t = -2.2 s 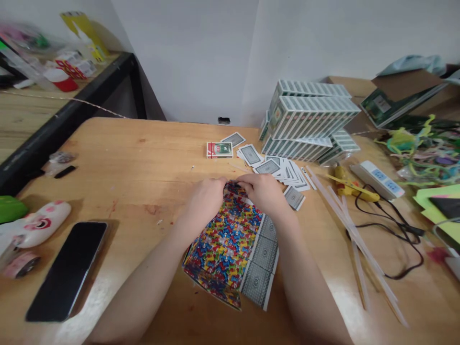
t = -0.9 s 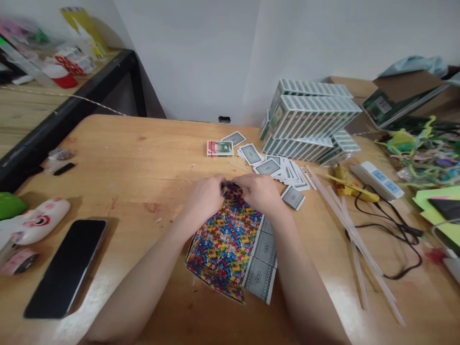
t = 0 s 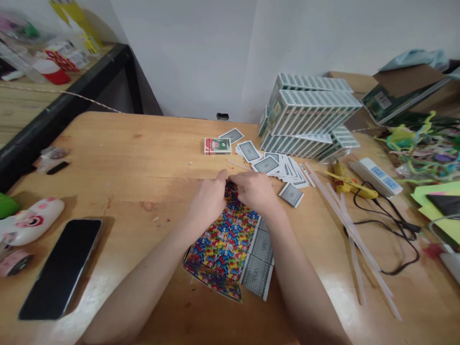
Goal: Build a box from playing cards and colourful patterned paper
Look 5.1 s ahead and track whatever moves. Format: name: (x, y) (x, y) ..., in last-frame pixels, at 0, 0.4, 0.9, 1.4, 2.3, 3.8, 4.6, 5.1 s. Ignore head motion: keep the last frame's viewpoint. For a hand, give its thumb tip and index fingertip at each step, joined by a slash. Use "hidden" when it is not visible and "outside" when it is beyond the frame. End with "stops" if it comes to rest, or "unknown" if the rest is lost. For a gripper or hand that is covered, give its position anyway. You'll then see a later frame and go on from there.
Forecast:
box of playing cards and colourful patterned paper: (229, 241) (229, 237) (226, 239) (226, 239) (225, 239) (224, 242) (220, 241) (232, 171)
left hand: (217, 192)/(225, 176) (216, 185)/(227, 178) (229, 179)/(234, 181) (228, 178)/(231, 185) (216, 189)/(221, 189) (229, 186)/(237, 182) (220, 185)/(225, 187) (191, 167)/(192, 167)
right hand: (242, 186)/(233, 189) (243, 182)/(239, 182) (250, 185)/(241, 188) (249, 188)/(243, 194) (236, 184)/(230, 183) (244, 193)/(236, 190) (260, 183)/(255, 188) (280, 167)/(257, 161)

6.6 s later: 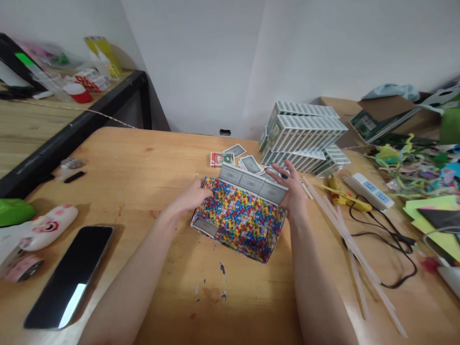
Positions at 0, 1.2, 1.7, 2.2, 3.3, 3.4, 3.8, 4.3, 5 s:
box of playing cards and colourful patterned paper: (241, 213) (242, 243) (242, 243) (242, 243) (238, 248) (238, 248) (237, 248) (237, 250) (235, 252)
right hand: (282, 179)/(281, 161) (267, 204)/(265, 196) (259, 198)/(254, 181) (245, 201)/(237, 199) (241, 200)/(238, 199) (242, 200)/(239, 199) (243, 199)/(239, 198) (242, 199)/(242, 198) (245, 197)/(244, 191)

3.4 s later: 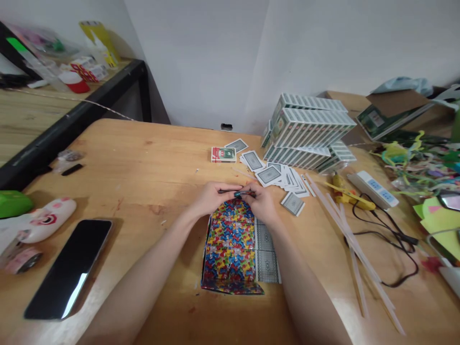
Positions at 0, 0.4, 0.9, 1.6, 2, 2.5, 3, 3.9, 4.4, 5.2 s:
playing card with a picture face: (269, 175) (269, 175) (269, 175) (269, 175) (269, 175) (269, 175) (269, 175) (287, 173) (290, 177) (287, 172)
playing card with a grey patterned back: hidden hidden hidden hidden hidden hidden hidden (287, 173) (290, 179) (273, 179)
left hand: (239, 195)/(244, 188) (233, 193)/(240, 191) (231, 194)/(236, 196) (232, 201)/(232, 202) (223, 203)/(221, 202) (220, 202)/(220, 201) unknown
right hand: (243, 196)/(240, 196) (244, 195)/(240, 194) (243, 195)/(243, 194) (246, 194)/(245, 188) (262, 210)/(263, 210) (273, 187)/(271, 187) (263, 189)/(262, 177) (300, 177)/(295, 172) (299, 177)/(301, 170) (305, 174)/(301, 169)

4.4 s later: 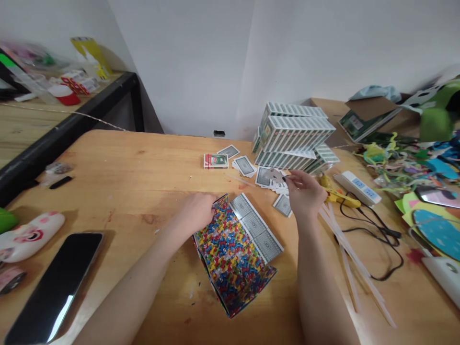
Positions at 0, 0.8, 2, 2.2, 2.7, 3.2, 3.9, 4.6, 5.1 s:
box of playing cards and colourful patterned paper: (236, 253) (235, 251) (219, 257) (219, 254) (220, 258) (220, 259) (222, 260) (229, 248) (215, 241)
playing card with a picture face: (279, 180) (275, 175) (240, 185) (240, 188) (242, 191) (240, 192) (240, 196) (249, 196) (237, 184)
playing card with a grey patterned back: (279, 182) (263, 183) stops
left hand: (213, 209)/(215, 207) (215, 207)/(219, 206) (212, 200)/(215, 201) (213, 200)/(218, 199) (219, 203)/(219, 206) (220, 204)/(223, 203) (221, 206)/(226, 202) (208, 199)/(226, 191) (194, 200)/(211, 184)
right hand: (288, 179)/(289, 172) (293, 176)/(288, 171) (261, 186)/(258, 186) (262, 187)/(254, 187) (263, 188)/(252, 191) (259, 191)/(248, 195) (257, 198)/(240, 203) (276, 188)/(267, 188) (243, 215)/(234, 195)

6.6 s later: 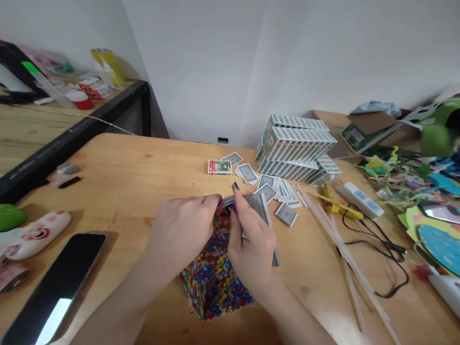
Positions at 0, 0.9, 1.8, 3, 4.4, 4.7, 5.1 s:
box of playing cards and colourful patterned paper: (223, 261) (224, 273) (238, 263) (229, 262) stops
playing card with a picture face: (229, 201) (235, 211) (238, 192) (228, 197) hidden hidden hidden
left hand: (205, 210)/(216, 205) (222, 211)/(218, 216) (229, 193)/(222, 197) (228, 197)/(225, 196) (229, 203)/(229, 204) stops
right hand: (237, 218)/(234, 186) (258, 215)/(238, 212) (250, 196)/(248, 194) (236, 196)/(238, 199) (233, 197)/(232, 198) (231, 197)/(229, 197) (230, 194)/(225, 200)

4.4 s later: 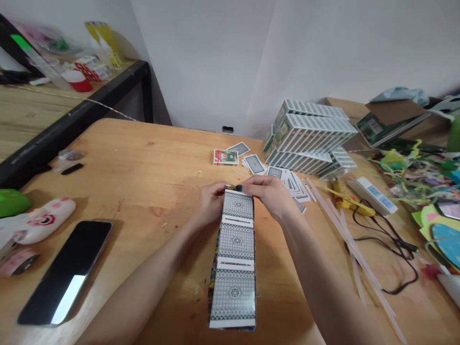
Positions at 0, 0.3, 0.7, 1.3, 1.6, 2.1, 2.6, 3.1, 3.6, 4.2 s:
box of playing cards and colourful patterned paper: (234, 255) (232, 256) (235, 255) (241, 258) (243, 256) (241, 256) (240, 255) (249, 240) (243, 254) (255, 247)
left hand: (237, 195)/(236, 196) (238, 196)/(235, 200) (238, 196)/(237, 197) (230, 196)/(231, 200) (234, 196)/(237, 198) (237, 195)/(239, 197) (240, 198)/(239, 196) (224, 194)/(235, 183) (221, 203)/(227, 204) (240, 220)/(241, 213)
right hand: (242, 189)/(240, 190) (240, 189)/(238, 189) (239, 186)/(234, 192) (234, 187)/(235, 197) (251, 186)/(251, 194) (254, 190)/(248, 194) (253, 189)/(253, 186) (257, 188)/(251, 176) (242, 210)/(238, 210) (250, 203)/(252, 208)

